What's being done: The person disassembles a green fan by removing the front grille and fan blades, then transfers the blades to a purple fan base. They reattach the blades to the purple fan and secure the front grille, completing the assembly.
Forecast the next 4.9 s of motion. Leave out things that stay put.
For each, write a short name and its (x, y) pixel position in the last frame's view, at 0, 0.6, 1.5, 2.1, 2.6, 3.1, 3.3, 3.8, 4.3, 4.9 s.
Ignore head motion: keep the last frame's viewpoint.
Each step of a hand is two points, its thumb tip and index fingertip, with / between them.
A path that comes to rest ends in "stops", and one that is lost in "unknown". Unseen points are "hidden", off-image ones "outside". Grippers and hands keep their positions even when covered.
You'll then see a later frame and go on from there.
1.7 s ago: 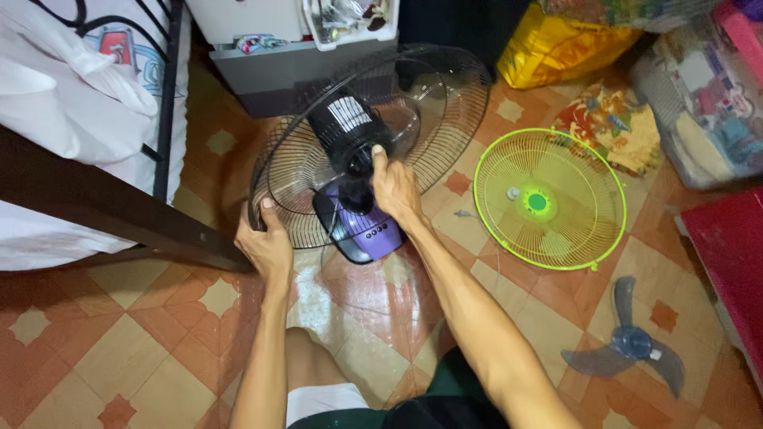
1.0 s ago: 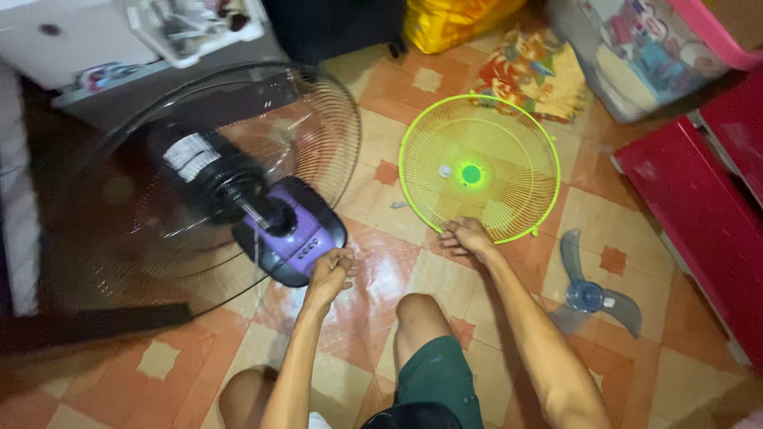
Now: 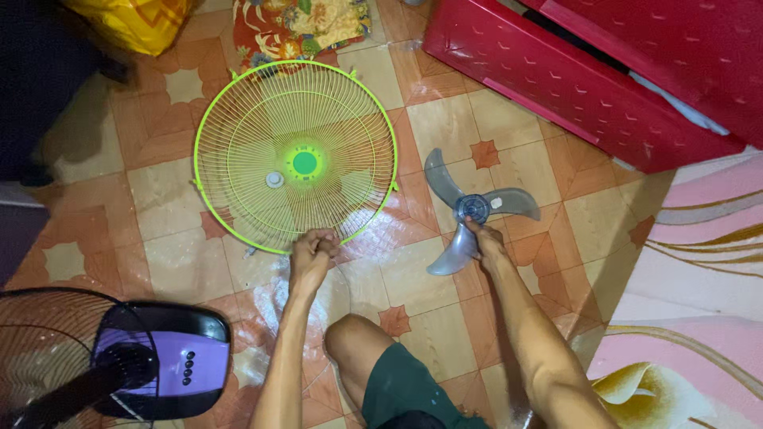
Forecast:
translucent blue three-blade fan propeller: (472, 210) (373, 219) (217, 263) (200, 298) (141, 417) outside outside outside outside outside
small white blade cap nut: (274, 180) (274, 180) (287, 180) (325, 228) (239, 346) (221, 375) (239, 356) hidden hidden hidden
left hand: (329, 240)/(334, 235) (376, 244)/(328, 207) (239, 257)/(242, 235) (206, 273)/(224, 253) (136, 356)/(186, 329) (117, 420)/(175, 374) (130, 418)/(187, 385) (130, 399)/(191, 388) (67, 387)/(81, 366) (72, 379)/(90, 366)
right hand: (468, 220)/(469, 226) (372, 243)/(378, 223) (297, 200)/(276, 183) (320, 212)/(311, 213) (222, 371)/(206, 344) (197, 396)/(211, 389) (218, 376)/(235, 370) (239, 398)/(233, 381) (112, 406)/(131, 361) (106, 403)/(132, 352)

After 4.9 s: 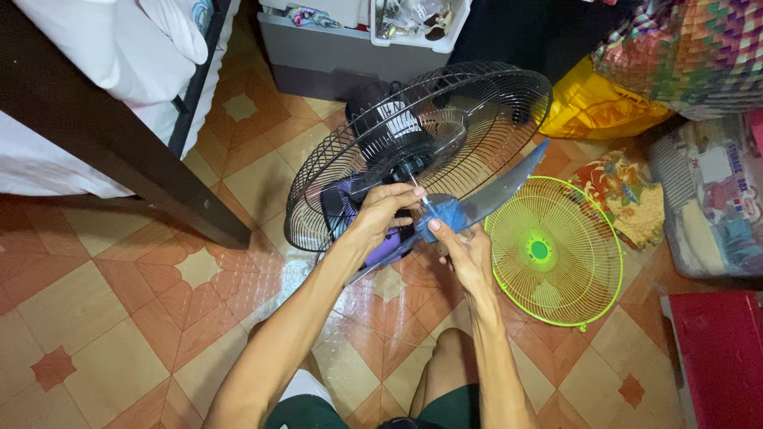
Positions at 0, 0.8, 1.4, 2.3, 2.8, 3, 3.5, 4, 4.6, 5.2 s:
translucent blue three-blade fan propeller: (442, 218) (430, 222) (430, 200) (423, 204) (423, 204) (423, 204) (423, 201) (426, 199) stops
small white blade cap nut: hidden hidden hidden (458, 266) (439, 227) (436, 214) stops
left hand: (420, 191)/(422, 195) (262, 221)/(263, 210) (333, 168)/(329, 132) (453, 287)/(470, 266) (414, 243)/(417, 230) (385, 231)/(389, 231) (360, 220)/(372, 217) stops
right hand: (434, 223)/(447, 217) (420, 225)/(430, 232) (419, 204)/(426, 212) (457, 281)/(451, 242) (445, 236)/(445, 228) (441, 220)/(442, 217) (428, 216)/(440, 210) (430, 214)/(447, 206) (434, 214)/(444, 208) (441, 211)/(438, 210)

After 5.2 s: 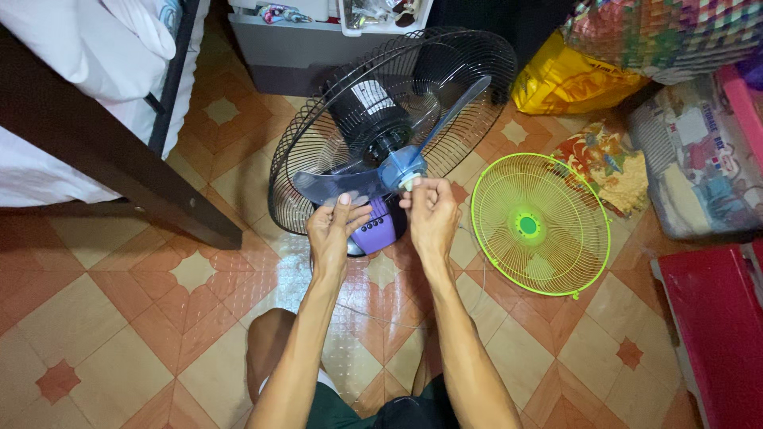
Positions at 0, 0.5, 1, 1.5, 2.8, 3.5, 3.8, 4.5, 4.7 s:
left hand: (344, 197)/(355, 198) (345, 197)/(355, 199) (345, 199)/(355, 200) (343, 198)/(355, 199) (343, 200)/(355, 200) (342, 200)/(354, 202) (346, 205)/(353, 202) (399, 202)/(398, 164) (393, 188)/(403, 170)
right hand: (417, 180)/(415, 182) (410, 183)/(425, 178) (412, 184)/(421, 183) (407, 193)/(424, 181) (410, 191)/(417, 193) (416, 187)/(415, 194) (422, 179)/(401, 200) (411, 193)/(422, 190) (429, 184)/(417, 195)

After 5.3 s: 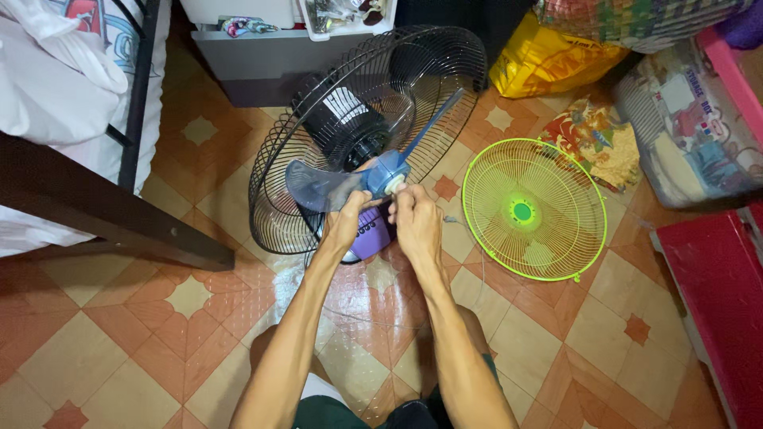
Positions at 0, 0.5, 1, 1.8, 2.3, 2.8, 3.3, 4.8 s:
left hand: (365, 192)/(374, 167) (365, 195)/(375, 166) (362, 195)/(373, 170) (365, 195)/(373, 181) (363, 194)/(374, 176) (364, 192)/(371, 182) (375, 203)/(368, 165) (357, 195)/(354, 199)
right hand: (403, 188)/(396, 199) (399, 189)/(400, 188) (401, 186)/(399, 189) (390, 197)/(406, 189) (390, 198)/(406, 184) (390, 197)/(402, 181) (397, 197)/(403, 186) (397, 192)/(406, 189)

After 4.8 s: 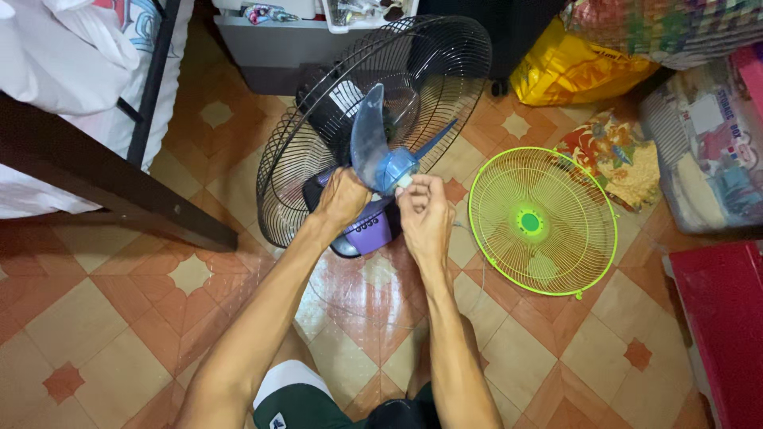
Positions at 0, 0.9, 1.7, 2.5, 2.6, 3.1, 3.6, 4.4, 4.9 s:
left hand: (365, 185)/(363, 188) (365, 187)/(368, 182) (369, 191)/(370, 184) (400, 190)/(379, 148) (395, 198)/(362, 167) (411, 225)/(406, 231) (401, 299)/(394, 308) (471, 202)/(467, 178) (454, 166)/(453, 125)
right hand: (403, 185)/(413, 183) (418, 184)/(413, 194) (401, 189)/(399, 189) (460, 220)/(455, 217) (463, 203)/(458, 201) (467, 183)/(462, 184) (445, 250)/(440, 247) (511, 200)/(506, 197) (466, 106)/(462, 91)

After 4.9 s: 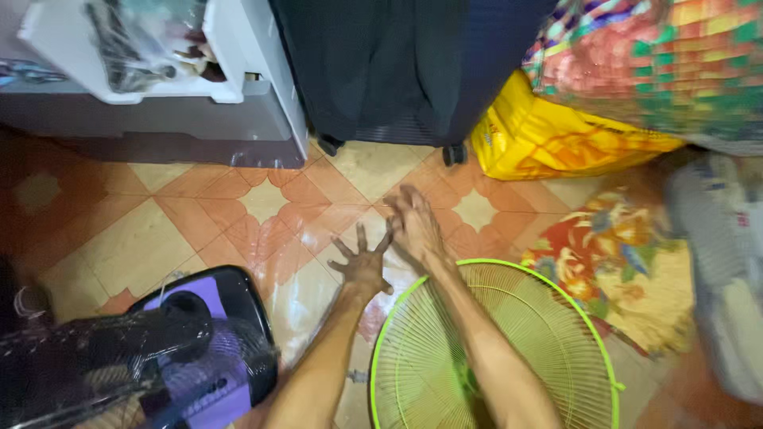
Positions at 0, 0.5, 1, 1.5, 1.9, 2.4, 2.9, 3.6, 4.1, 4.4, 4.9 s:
small white blade cap nut: hidden hidden hidden hidden hidden (410, 180) (432, 331) outside outside outside outside
left hand: (392, 290)/(390, 230) (411, 288)/(396, 216) (405, 291)/(392, 218) (404, 286)/(385, 212) (406, 284)/(387, 210) (402, 290)/(394, 234) (412, 367)/(414, 343) outside outside outside outside
right hand: (397, 219)/(390, 199) (363, 140)/(376, 125) (355, 126)/(363, 112) (375, 136)/(381, 120) (389, 125)/(393, 109) (400, 194)/(402, 173) (430, 339)/(437, 330) outside outside outside outside

